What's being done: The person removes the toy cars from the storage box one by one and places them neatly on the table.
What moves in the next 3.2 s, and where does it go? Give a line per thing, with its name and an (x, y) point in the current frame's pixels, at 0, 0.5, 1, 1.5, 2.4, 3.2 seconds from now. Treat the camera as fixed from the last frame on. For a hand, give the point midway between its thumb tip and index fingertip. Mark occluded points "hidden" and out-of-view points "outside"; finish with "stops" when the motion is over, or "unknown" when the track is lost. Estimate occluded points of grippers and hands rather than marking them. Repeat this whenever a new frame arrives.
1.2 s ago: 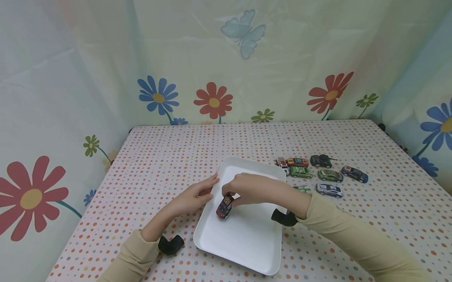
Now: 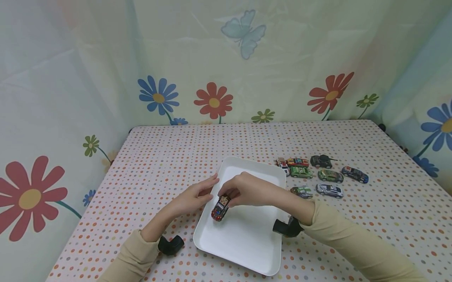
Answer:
black and red toy car: (221, 208) (223, 203) (234, 191) (254, 180) (305, 166) (362, 170)
right hand: (234, 204) (237, 199) (250, 187) (271, 176) (324, 163) (382, 168)

